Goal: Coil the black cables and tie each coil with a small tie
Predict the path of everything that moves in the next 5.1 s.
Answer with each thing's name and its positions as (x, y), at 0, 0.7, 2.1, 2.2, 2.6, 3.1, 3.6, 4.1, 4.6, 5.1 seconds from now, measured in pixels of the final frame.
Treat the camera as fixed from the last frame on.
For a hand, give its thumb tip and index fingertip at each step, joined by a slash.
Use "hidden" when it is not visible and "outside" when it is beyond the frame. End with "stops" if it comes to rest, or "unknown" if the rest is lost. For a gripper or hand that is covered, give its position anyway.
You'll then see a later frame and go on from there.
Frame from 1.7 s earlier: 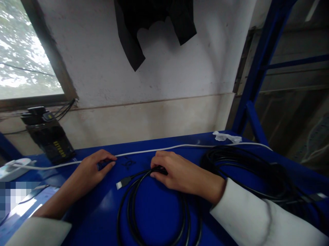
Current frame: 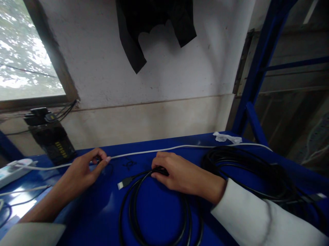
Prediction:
small black cable coil: (160, 210) (160, 213) (160, 212) (160, 212) (161, 212) (165, 207) (164, 205) (161, 208) stops
small black twist tie: (109, 160) (129, 158) (156, 143) (150, 153) (153, 161) (160, 153) (156, 157) (152, 158) stops
left hand: (112, 158)/(107, 163) (130, 160)/(129, 160) (154, 178)/(153, 167) (152, 178)/(153, 167) (151, 170)/(153, 172) (158, 164)/(164, 159) (155, 164)/(158, 163) (153, 163)/(155, 162) (152, 164)/(154, 163) (151, 164)/(154, 160)
right hand: (153, 176)/(153, 174) (145, 171)/(145, 163) (154, 144)/(156, 148) (152, 152)/(152, 156) (154, 158)/(152, 160) (161, 149)/(158, 150) (157, 158)/(156, 158) (154, 158)/(151, 161) (154, 160)/(152, 163) (155, 163)/(153, 163)

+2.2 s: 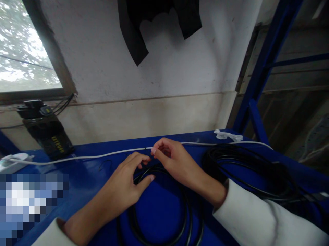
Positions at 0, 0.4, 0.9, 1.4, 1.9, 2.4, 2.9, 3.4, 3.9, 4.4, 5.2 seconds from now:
small black cable coil: (160, 208) (161, 208) (165, 203) (164, 202) (161, 205) (162, 205) (162, 206) stops
small black twist tie: (150, 149) (153, 157) (159, 149) (156, 153) (152, 154) (153, 156) (153, 156) (153, 157) (153, 156) (153, 157) (159, 143)
left hand: (152, 174)/(153, 164) (151, 166)/(153, 169) (159, 160)/(165, 156) (155, 160)/(158, 159) (153, 159)/(156, 158) (152, 160)/(154, 159) (151, 160)/(155, 156) (151, 160)/(155, 159) (151, 160)/(154, 161) (151, 161)/(154, 161) (154, 158)/(157, 153)
right hand: (152, 148)/(152, 152) (154, 154)/(152, 157) (162, 145)/(159, 147) (158, 154)/(156, 154) (155, 154)/(151, 157) (155, 156)/(153, 159) (155, 160)/(153, 159) (155, 156)/(156, 162) (156, 160)/(153, 158) (155, 166)/(152, 158) (161, 143)/(158, 146)

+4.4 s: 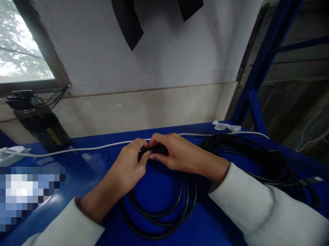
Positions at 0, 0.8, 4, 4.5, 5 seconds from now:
small black cable coil: (158, 192) (160, 190) (164, 192) (162, 195) (164, 195)
small black twist tie: (150, 147) (156, 134) hidden hidden (155, 141)
left hand: (148, 151)/(151, 152) (151, 148)/(154, 143) (161, 150)/(156, 150) (157, 150)/(156, 154) (156, 149)/(156, 152)
right hand: (152, 155)/(149, 148) (158, 133)/(154, 137) unknown

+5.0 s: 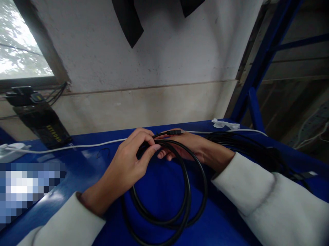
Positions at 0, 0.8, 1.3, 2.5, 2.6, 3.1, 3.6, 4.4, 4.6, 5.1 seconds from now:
small black cable coil: (164, 189) (164, 188) (165, 194) (158, 194) (157, 194) (159, 198) (159, 198) (159, 200) (160, 200) (162, 203)
small black twist tie: (155, 137) (154, 137) hidden (156, 145) (156, 145) (157, 147) (156, 150) (154, 149) (154, 149) (157, 150)
left hand: (157, 145)/(156, 148) (154, 142)/(153, 146) (158, 147)/(156, 150) (156, 150)/(155, 153) (156, 150)/(155, 153) (158, 154)/(156, 155) (157, 155)/(156, 157) (155, 149)/(154, 153) (155, 149)/(154, 153) (160, 151)/(157, 152)

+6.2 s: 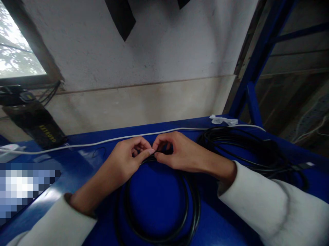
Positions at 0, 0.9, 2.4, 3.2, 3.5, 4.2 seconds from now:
small black cable coil: (157, 202) (158, 202) (166, 200) (166, 202) stops

